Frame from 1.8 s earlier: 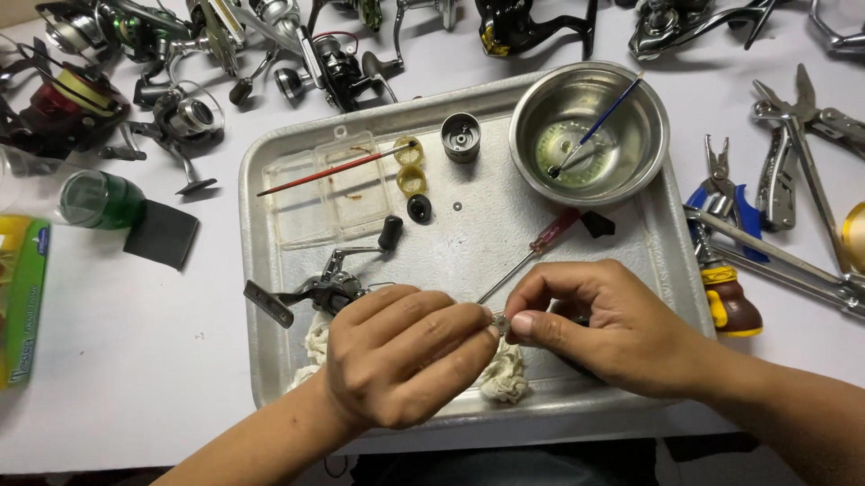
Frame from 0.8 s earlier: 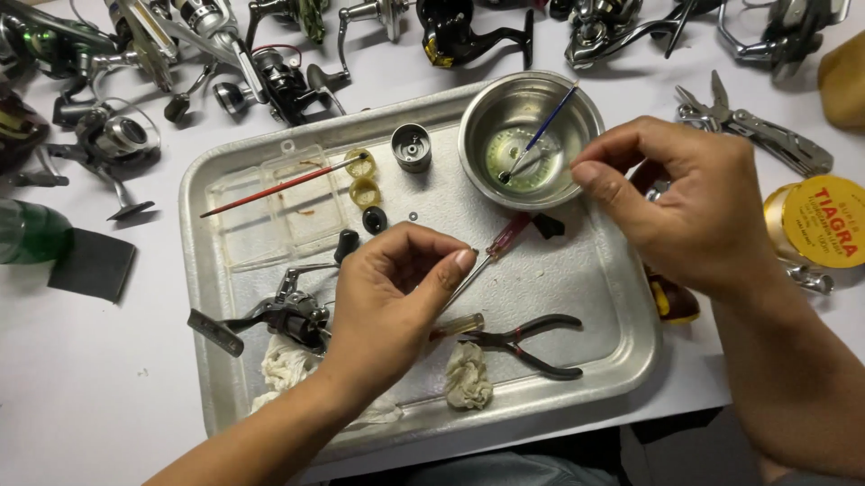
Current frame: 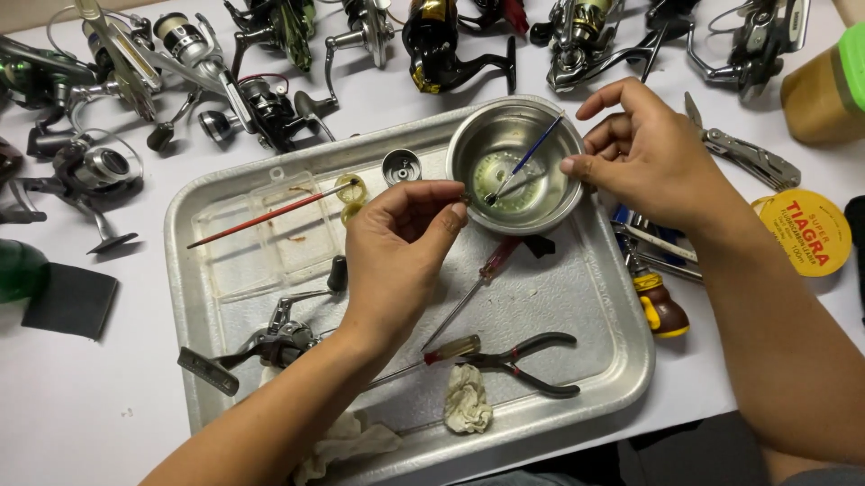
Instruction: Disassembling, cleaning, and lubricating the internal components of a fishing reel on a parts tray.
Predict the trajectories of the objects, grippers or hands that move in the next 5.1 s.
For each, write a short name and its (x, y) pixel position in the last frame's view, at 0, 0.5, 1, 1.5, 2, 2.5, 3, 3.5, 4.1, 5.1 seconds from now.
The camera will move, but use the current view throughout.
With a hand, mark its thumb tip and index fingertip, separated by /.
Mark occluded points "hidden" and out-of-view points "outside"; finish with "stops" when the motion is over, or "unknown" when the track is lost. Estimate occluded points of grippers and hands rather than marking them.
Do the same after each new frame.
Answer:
small round metal reel part: (465, 197) (465, 196) (478, 201) (475, 202) (476, 203) (469, 203) (473, 203) (496, 201) stops
stainless steel bowl: (515, 165) (506, 188) (508, 195) stops
blue-handled small brush: (526, 158) (516, 182) (562, 156) (552, 143) (558, 146) (586, 158) (597, 157) (587, 212) (597, 205) (596, 211)
left hand: (464, 209)/(462, 189) (460, 202)/(462, 191) (472, 206)/(457, 203) (471, 206)/(454, 204) (469, 207)/(453, 202) (463, 206)/(448, 196) (466, 205)/(443, 190) (491, 199)/(463, 191) (494, 200)/(472, 190) (495, 199)/(488, 196)
right hand: (563, 167)/(581, 121) (533, 182)/(536, 162) (557, 170)/(550, 154) (529, 151)/(540, 139) (535, 155)/(548, 146) (561, 179)/(554, 162) (573, 182)/(587, 165) (552, 219)/(588, 222) (563, 206)/(600, 207) (555, 212)/(593, 213)

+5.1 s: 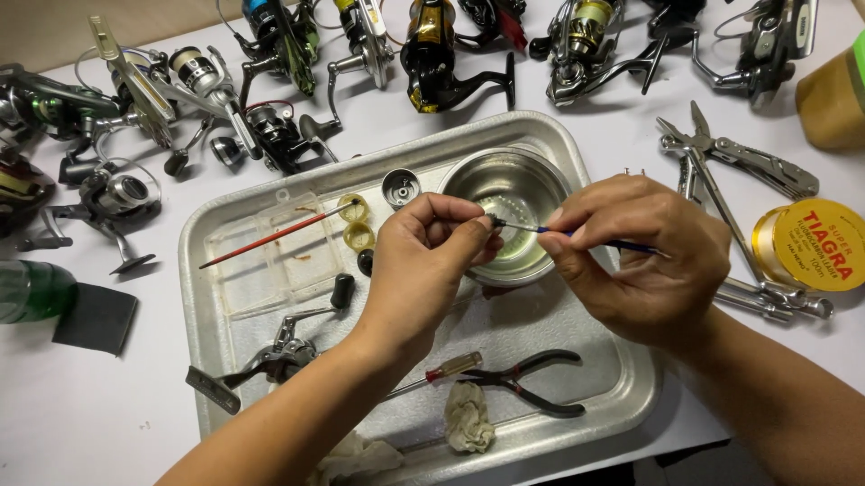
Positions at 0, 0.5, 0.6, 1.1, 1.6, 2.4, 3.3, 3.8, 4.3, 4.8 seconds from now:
small round metal reel part: (492, 220) (497, 217) (497, 214) (472, 210) (474, 208) (483, 214) (490, 236) (498, 242) (505, 247) (513, 248)
blue-handled small brush: (578, 238) (585, 228) (587, 220) (572, 177) (477, 210) stops
small black sandpaper scrap: hidden hidden hidden hidden hidden (581, 260) (509, 230) (510, 243) (513, 255) (520, 254)
left hand: (488, 219)/(481, 217) (491, 218)/(495, 201) (492, 218)/(496, 203) (469, 216)/(469, 206) (472, 217)/(473, 197) (482, 220)/(486, 211) (486, 232)/(458, 221) (493, 242)/(463, 228) (497, 246)/(471, 237) (505, 252)/(479, 243)
right hand: (543, 235)/(581, 237) (550, 224)/(586, 225) (551, 221)/(584, 225) (550, 191)/(576, 154) (591, 215)/(581, 209) (590, 271)/(598, 268) (515, 248)/(502, 237) (509, 251)/(509, 218) (515, 259)/(517, 239) (522, 255)/(524, 236)

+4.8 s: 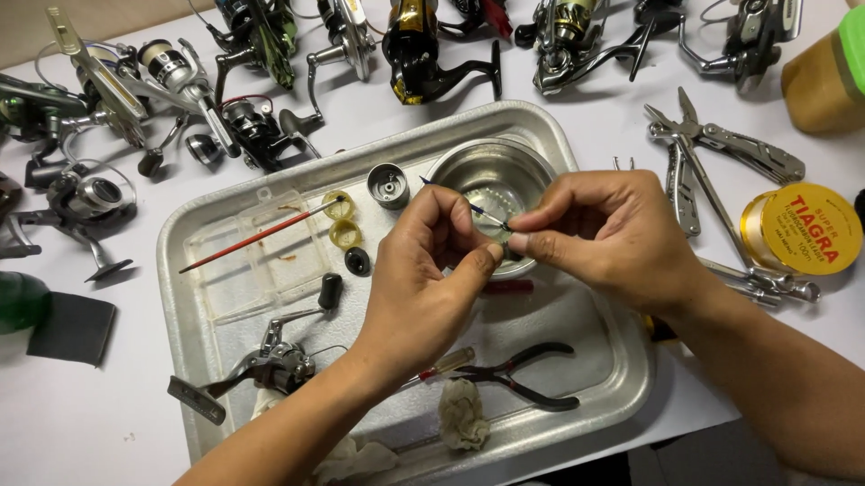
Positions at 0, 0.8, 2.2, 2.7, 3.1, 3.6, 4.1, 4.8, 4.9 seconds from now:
left hand: (496, 247)/(470, 238) (500, 250)/(473, 242) (498, 247)/(482, 237) (495, 231)/(502, 240) (493, 237)/(495, 256) (495, 240)/(496, 266) (494, 244)/(494, 272) (508, 252)/(515, 255) (511, 257)/(517, 249)
right hand: (514, 249)/(516, 230) (516, 265)/(517, 246) (518, 262)/(521, 244) (513, 245)/(528, 231) (509, 253)/(526, 240) (514, 255)/(530, 241) (513, 261)/(531, 248) (525, 252)/(546, 237) (526, 245)/(550, 232)

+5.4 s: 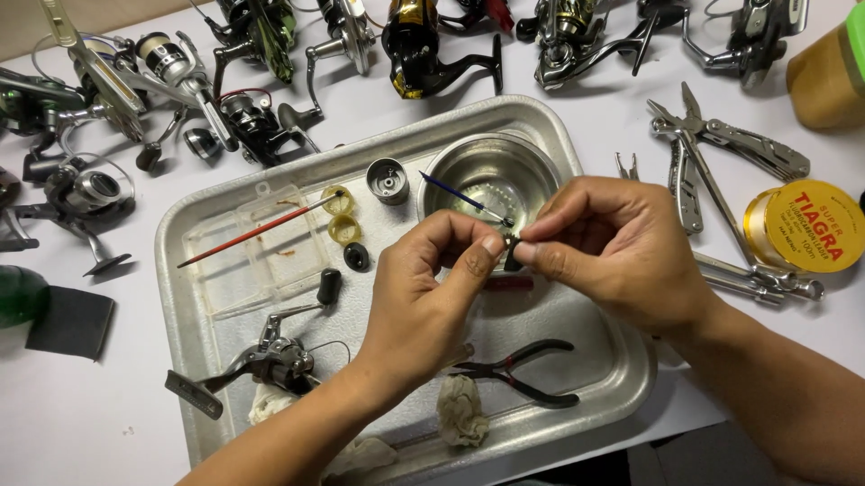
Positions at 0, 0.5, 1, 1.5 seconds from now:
small black sandpaper scrap: (514, 257) (523, 251) (528, 244) (526, 219)
right hand: (520, 252)/(531, 234) (525, 253)/(546, 240) (526, 246)/(552, 238) (540, 237)/(550, 225)

